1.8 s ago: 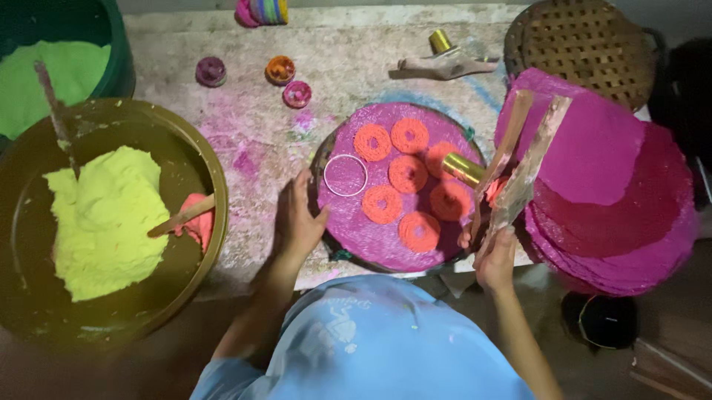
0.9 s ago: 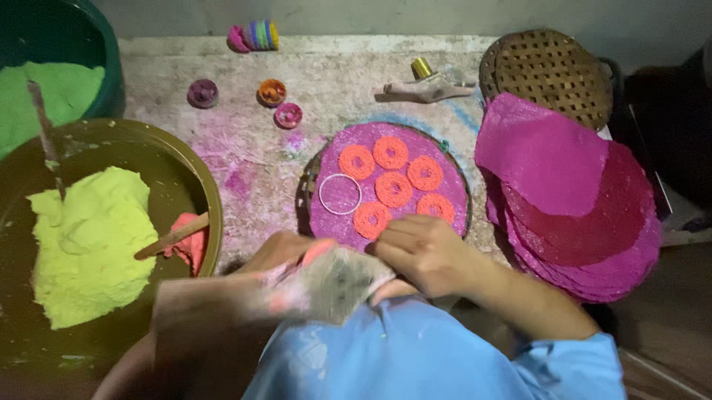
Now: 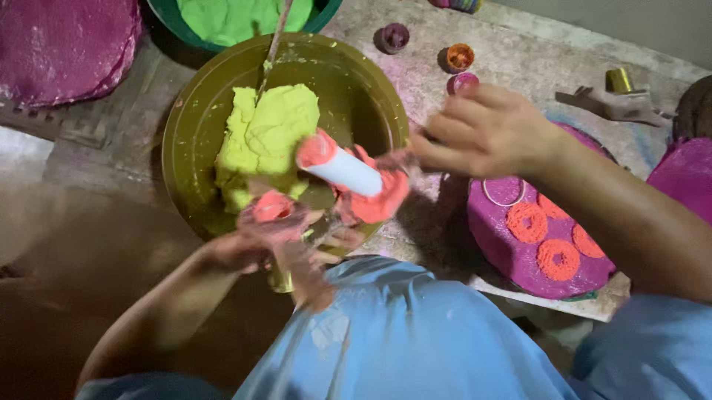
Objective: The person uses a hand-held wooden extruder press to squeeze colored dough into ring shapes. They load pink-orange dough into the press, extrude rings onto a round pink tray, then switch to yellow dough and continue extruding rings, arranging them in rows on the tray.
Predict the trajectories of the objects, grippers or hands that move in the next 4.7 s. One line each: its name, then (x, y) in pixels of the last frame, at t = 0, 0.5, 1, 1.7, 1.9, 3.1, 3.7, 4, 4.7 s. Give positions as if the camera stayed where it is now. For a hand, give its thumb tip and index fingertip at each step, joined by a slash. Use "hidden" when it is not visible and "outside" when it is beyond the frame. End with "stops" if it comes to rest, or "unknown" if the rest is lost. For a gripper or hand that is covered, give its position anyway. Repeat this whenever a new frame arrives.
wooden dough press with brass barrel and orange residue: (291, 211) (258, 205) (261, 212) (343, 164) (346, 176) (319, 125) (370, 174) (432, 214) (398, 235)
short wooden spatula: hidden hidden hidden (378, 160) (376, 155) (363, 123) hidden hidden hidden
left hand: (298, 255)/(316, 253) (286, 212)/(280, 203) (295, 206)/(282, 192) (350, 181)/(345, 134) (363, 187)/(373, 155) (341, 136)/(312, 86) (367, 222)/(378, 227) (431, 251)/(428, 223) (410, 259)/(426, 242)
right hand: (430, 143)/(416, 138) (359, 180)/(360, 178) (379, 212)/(380, 215) (398, 175)/(396, 164) (384, 201)/(377, 184) (391, 162)/(383, 129) (466, 115)/(420, 98) (557, 212)/(562, 131) (619, 218)/(603, 203)

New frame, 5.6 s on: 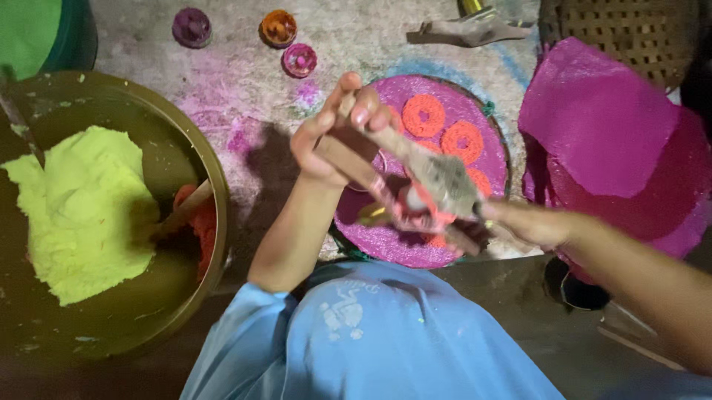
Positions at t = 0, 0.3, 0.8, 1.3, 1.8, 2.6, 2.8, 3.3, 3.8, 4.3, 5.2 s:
wooden dough press with brass barrel and orange residue: (432, 194) (394, 147) (395, 147) (371, 148) (393, 138) (532, 212) (535, 216) (527, 216) (410, 177) (371, 176) (353, 175)
thin white ring: (362, 172) (362, 172) (362, 172) (362, 172) (362, 172) (362, 233) (355, 224) (348, 207) (354, 201) stops
left hand: (320, 123)/(350, 95) (290, 83)/(305, 77) (291, 94)/(313, 84) (273, 76)/(293, 83) (314, 92)/(331, 79) (358, 261)/(348, 189) (348, 252)/(342, 181) (343, 220)/(310, 160) (304, 135)/(324, 105) (246, 121)/(282, 130) (239, 112)/(267, 129)
right hand: (479, 205)/(442, 228) (448, 158)/(433, 197) (430, 162)/(441, 199) (405, 165)/(419, 199) (423, 161)/(412, 149) (561, 264)/(503, 232) (558, 273)/(498, 244) (546, 262)/(496, 239) (458, 202)/(431, 223) (410, 180)/(427, 217) (384, 183)/(388, 192)

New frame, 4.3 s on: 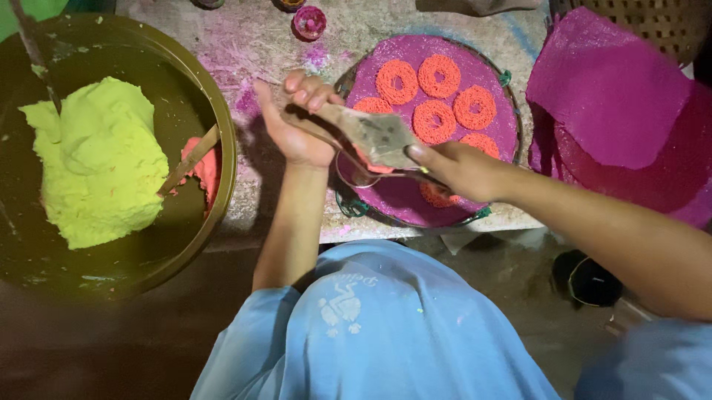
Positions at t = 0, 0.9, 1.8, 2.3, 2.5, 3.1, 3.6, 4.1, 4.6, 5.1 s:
wooden dough press with brass barrel and orange residue: (376, 140) (359, 143) (404, 118) (606, 116) (633, 121) (612, 136) stops
thin white ring: (358, 167) (358, 167) (358, 167) (311, 162) (281, 178) (280, 184) stops
left hand: (254, 84)/(289, 94) (248, 77)/(275, 95) (331, 144)/(321, 114) (330, 183)/(277, 139) (302, 191)/(256, 157) (327, 180)/(323, 175) (331, 175)/(327, 172) (332, 183)/(330, 178) stops
right hand: (415, 149)/(431, 190) (389, 153)/(393, 166) (424, 137)/(428, 148) (587, 153)/(580, 153) (616, 155)/(630, 164) (596, 162)/(615, 160) (579, 177)/(583, 169) (568, 170)/(567, 166) (558, 162)/(558, 159) (551, 158)/(550, 154)

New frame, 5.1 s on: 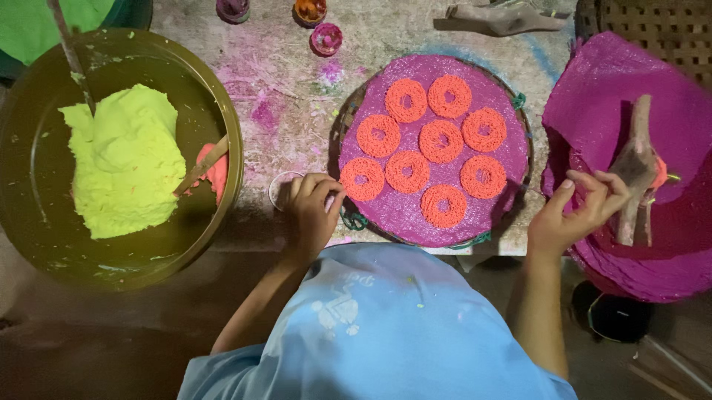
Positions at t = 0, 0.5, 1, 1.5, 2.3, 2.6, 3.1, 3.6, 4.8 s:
grey wooden dough press with brass barrel and yellow residue: (505, 17) (505, 17) (505, 17) (505, 17) (280, 190) (243, 257) (196, 233) (167, 192) (68, 91)
long narrow dough spatula: (71, 58) (71, 58) (71, 58) (71, 58) (71, 58) (71, 58) (71, 58) (71, 58) (172, 164)
left hand: (344, 195)/(339, 190) (343, 198)/(337, 193) (340, 201)/(332, 193) (325, 186)/(323, 179) (308, 197)/(324, 180) (271, 259)/(282, 244) (190, 233)/(219, 209) (206, 219)/(214, 213) (108, 113)/(121, 103)
right hand: (570, 183)/(569, 179) (567, 189)/(567, 182) (563, 180)/(559, 173) (487, 2)/(475, 7) (357, 204)/(354, 180) (312, 269)/(318, 212) (354, 307)/(371, 275) (274, 143)/(231, 103) (280, 191)/(268, 174)

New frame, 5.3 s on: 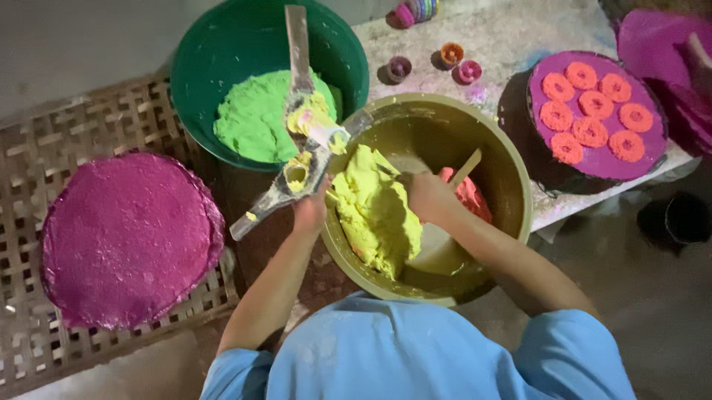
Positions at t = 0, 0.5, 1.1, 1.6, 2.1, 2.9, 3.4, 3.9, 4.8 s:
grey wooden dough press with brass barrel and yellow residue: (300, 172) (293, 158) (363, 195) (335, 157) (337, 154) (343, 188) (355, 183) (345, 173) (331, 152)
long narrow dough spatula: (400, 177) (424, 209) (441, 203) (399, 197) (408, 198) (423, 176) hidden hidden (406, 169)
left hand: (331, 173)/(330, 166) (310, 157)/(301, 144) (351, 182)/(366, 173) (349, 157)/(327, 116) (357, 162)/(337, 122) (353, 200)/(346, 164) (364, 191)/(363, 157) (365, 182)/(355, 137) (346, 150)/(332, 107)
right hand: (410, 192)/(401, 184) (443, 221)/(430, 212) (434, 215)/(415, 196) (406, 220)/(393, 193) (413, 214)/(398, 193) (448, 200)/(434, 181) (410, 200)/(399, 183) (421, 204)/(412, 171) (403, 196)/(394, 182)

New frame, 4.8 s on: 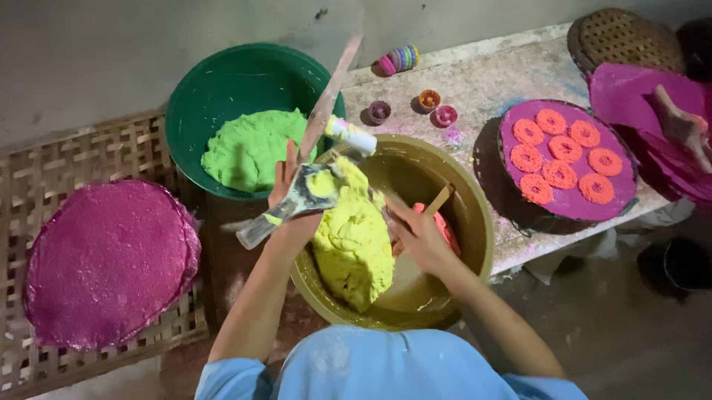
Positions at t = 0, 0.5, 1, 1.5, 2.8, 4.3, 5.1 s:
grey wooden dough press with brass barrel and yellow residue: (318, 183) (328, 171) (307, 187) (470, 288) (576, 161) (551, 172) (516, 153)
long narrow dough spatula: (380, 202) (359, 224) (337, 258) stops
left hand: (329, 182)/(315, 143) (336, 181)/(322, 130) (320, 217)/(316, 200) (431, 248)/(446, 247) (508, 129)/(515, 104) (473, 126)/(490, 129) (444, 105)/(462, 107)
right hand: (383, 228)/(375, 214) (376, 246)/(363, 215) (400, 212)/(404, 167) (559, 324)/(578, 284) (608, 168)/(563, 198) (585, 175)/(579, 208) (542, 156)/(530, 181)

